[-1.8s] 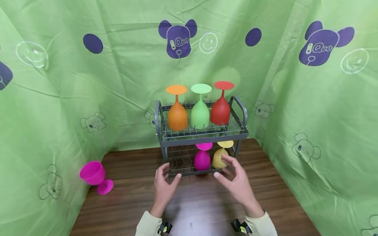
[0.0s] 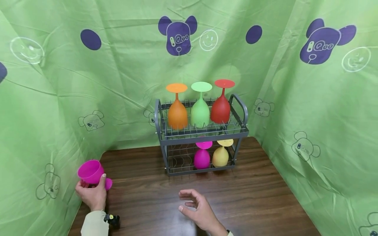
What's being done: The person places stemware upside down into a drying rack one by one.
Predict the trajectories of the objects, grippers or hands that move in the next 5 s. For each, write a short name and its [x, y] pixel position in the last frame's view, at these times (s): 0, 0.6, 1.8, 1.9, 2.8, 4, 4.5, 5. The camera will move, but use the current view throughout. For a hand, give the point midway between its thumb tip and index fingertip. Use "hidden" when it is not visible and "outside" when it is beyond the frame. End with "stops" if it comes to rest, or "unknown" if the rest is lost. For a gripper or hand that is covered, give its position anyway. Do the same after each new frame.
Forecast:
magenta plastic wine glass: [94, 175] [93, 175] [134, 176] [139, 178] [175, 203] [178, 192] [182, 186] [183, 187]
left hand: [89, 178] [89, 176] [131, 178] [135, 180] [176, 205] [175, 195] [170, 195] [172, 191]
right hand: [178, 201] [179, 202] [187, 195] [187, 195] [183, 201] [191, 194] [198, 190] [197, 192]

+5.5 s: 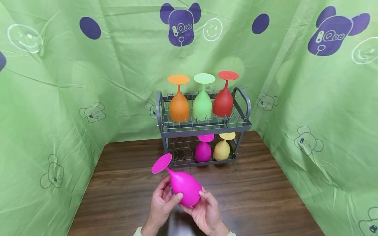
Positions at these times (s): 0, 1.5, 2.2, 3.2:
magenta plastic wine glass: [182, 184] [180, 163] [181, 154] [184, 150]
left hand: [177, 186] [178, 165] [179, 154] [181, 151]
right hand: [194, 188] [236, 146] [248, 115] [245, 114]

